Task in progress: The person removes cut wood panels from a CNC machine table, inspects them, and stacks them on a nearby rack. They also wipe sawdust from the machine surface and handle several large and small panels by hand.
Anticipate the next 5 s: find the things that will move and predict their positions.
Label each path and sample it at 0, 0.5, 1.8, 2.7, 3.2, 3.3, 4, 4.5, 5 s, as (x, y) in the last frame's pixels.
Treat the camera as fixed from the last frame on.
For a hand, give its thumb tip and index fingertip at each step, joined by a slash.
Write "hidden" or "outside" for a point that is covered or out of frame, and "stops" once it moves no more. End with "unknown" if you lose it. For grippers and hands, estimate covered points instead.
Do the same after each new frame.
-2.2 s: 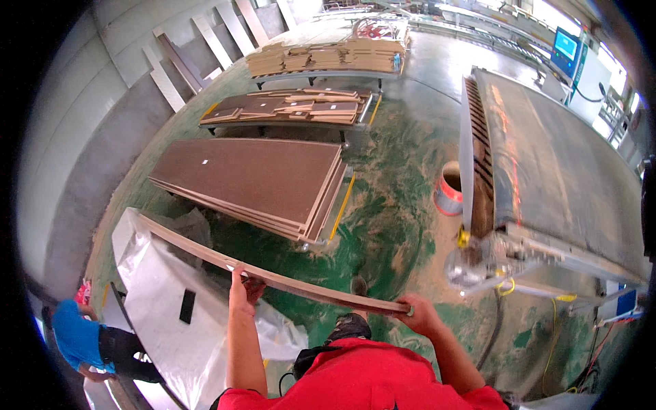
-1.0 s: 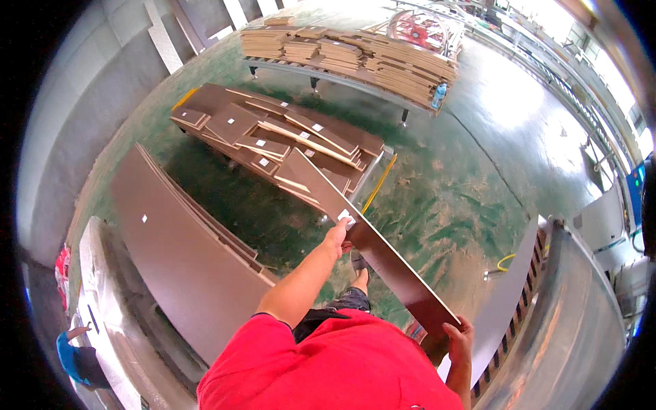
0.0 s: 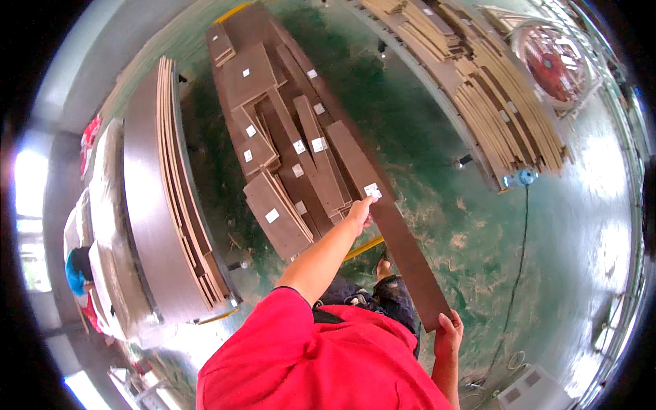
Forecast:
long narrow brown wood strip with white label: (385, 215) (394, 194) (363, 171) (355, 146) (346, 146) (347, 149) (345, 155) stops
left hand: (375, 198)/(375, 204) (381, 184)/(380, 188) (342, 220)/(343, 226) (334, 220)/(333, 233) (298, 242)/(300, 245) (292, 253)/(294, 256) (309, 279)/(308, 281) (328, 269)/(307, 254) (226, 370)/(229, 350)
right hand: (443, 316)/(444, 308) (462, 279)/(461, 274) (436, 270)/(432, 260) (421, 240)/(419, 229) (394, 224)/(395, 218) (390, 227)/(391, 223) (399, 242)/(402, 236) (317, 256)/(312, 263) (231, 391)/(214, 384)

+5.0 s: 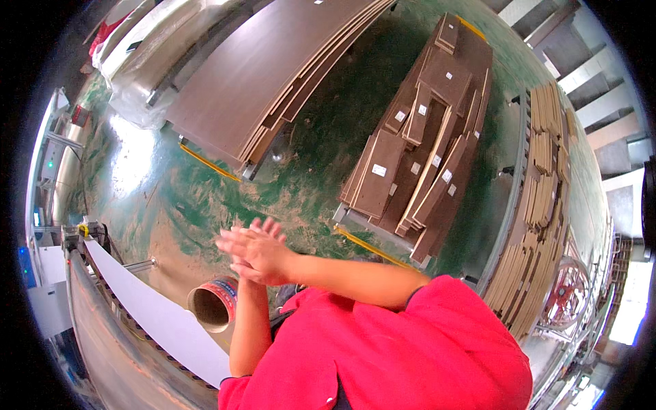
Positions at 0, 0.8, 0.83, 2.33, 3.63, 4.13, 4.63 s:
long narrow brown wood strip with white label: (449, 200) (449, 200) (449, 200) (426, 177) (410, 175) stops
left hand: (228, 229)/(256, 216) (233, 243)/(239, 252) (234, 249)/(237, 256) (240, 235)/(236, 240) (228, 247)/(225, 251) (244, 263)/(242, 267) (251, 309)/(251, 314)
right hand: (237, 264)/(223, 236) (399, 253)/(415, 256) (401, 253)/(417, 255) (389, 242)/(410, 245) (364, 246)/(374, 248) (376, 248)/(371, 255) (379, 241)/(375, 249)

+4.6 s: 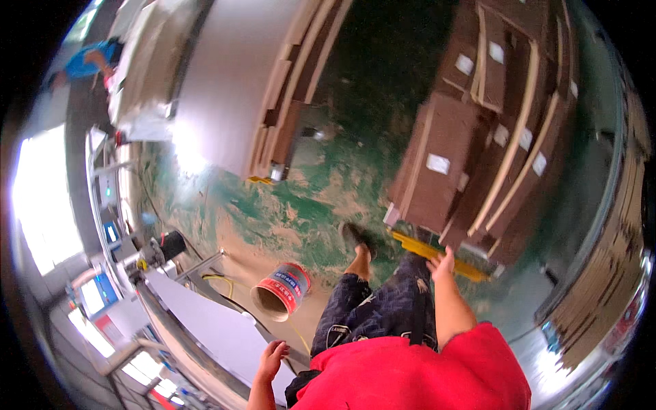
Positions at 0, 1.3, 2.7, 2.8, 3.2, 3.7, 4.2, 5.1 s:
left hand: (283, 345)/(286, 345) (160, 247)/(170, 246) (142, 225)/(149, 227) (143, 222)/(149, 225) (109, 190)/(113, 191) (97, 180)/(99, 180) (88, 165)/(88, 163) (91, 156)/(91, 155)
right hand: (446, 247)/(442, 252) (191, 169)/(201, 168) (118, 162)/(120, 161) (116, 165)/(118, 164) (121, 157)/(123, 157) (102, 153)/(103, 152) (89, 156)/(89, 154) (89, 151)/(90, 150)

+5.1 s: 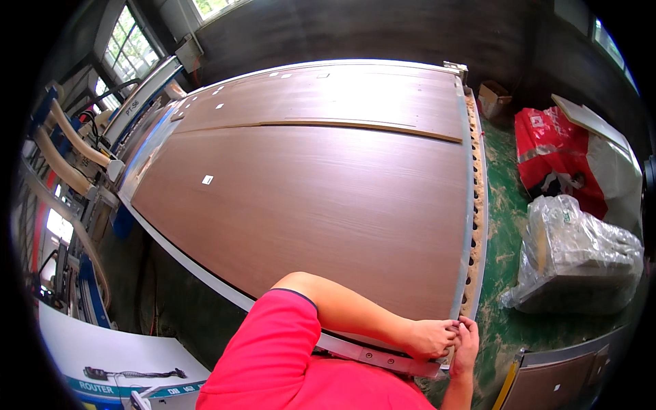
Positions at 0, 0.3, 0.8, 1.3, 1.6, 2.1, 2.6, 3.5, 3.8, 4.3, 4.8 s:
large brown wood panel with white label: (292, 210) (297, 206) (267, 214) (283, 231) (294, 228) (320, 245) (367, 207) (349, 216) (350, 225) (351, 226) (309, 206)
left hand: (433, 357)/(438, 349) (435, 356)/(440, 349) (286, 307)/(274, 296) (205, 296)/(217, 292) (204, 300)/(219, 299) (219, 293)/(222, 287) (239, 278)/(228, 266) (226, 274)/(212, 265) (228, 281)/(214, 269) (225, 284)/(213, 271) (221, 271)/(218, 259)
right hand: (463, 326)/(463, 318) (463, 312)/(456, 311) (461, 319)/(458, 324) (416, 376)/(409, 381) (370, 398)/(359, 395) (367, 402)/(363, 398) unknown

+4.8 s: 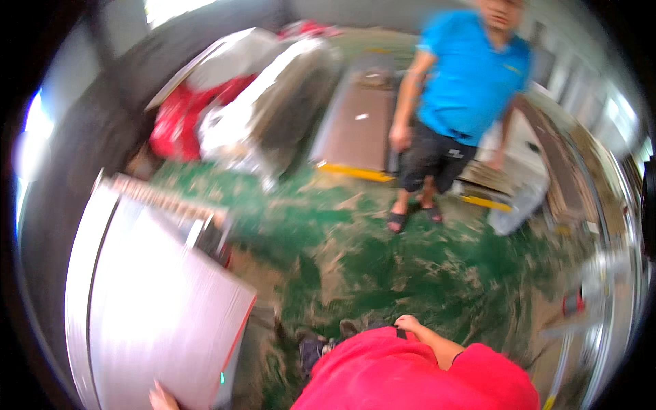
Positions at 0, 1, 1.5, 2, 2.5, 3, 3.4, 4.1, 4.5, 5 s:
large brown wood panel with white label: (159, 318) (130, 348) (130, 363) (135, 328) (149, 329) (149, 333) (147, 339) (126, 373) (132, 378) (131, 383)
left hand: (159, 380)/(154, 381) (162, 395)/(150, 400) outside outside outside outside outside outside outside outside
right hand: (397, 324)/(398, 325) (309, 206)/(307, 207) (271, 211)/(277, 215) (232, 236)/(260, 239) (276, 206)/(302, 211) (310, 189)/(333, 195) (316, 189)/(336, 196) (102, 266)/(99, 254) (85, 269)/(92, 260) (85, 281)/(96, 273)

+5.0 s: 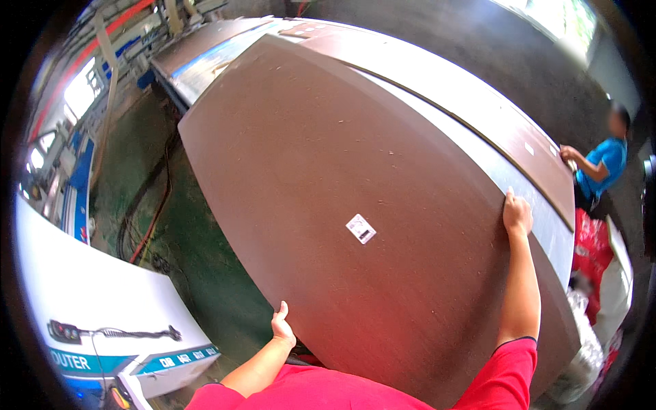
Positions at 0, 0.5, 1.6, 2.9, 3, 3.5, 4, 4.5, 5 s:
large brown wood panel with white label: (364, 215) (377, 214) (392, 205) (426, 290) (424, 302) (429, 294) outside outside hidden
left hand: (284, 301)/(291, 300) (209, 238)/(231, 244) (242, 167)/(259, 178) (381, 113)/(403, 135) (398, 116)/(418, 138) (442, 141)/(458, 178) (465, 162)/(478, 204) (460, 170)/(478, 208) (460, 180)/(480, 219)
right hand: (512, 188)/(512, 203) (511, 197)/(509, 213) (532, 272)/(524, 283) unknown

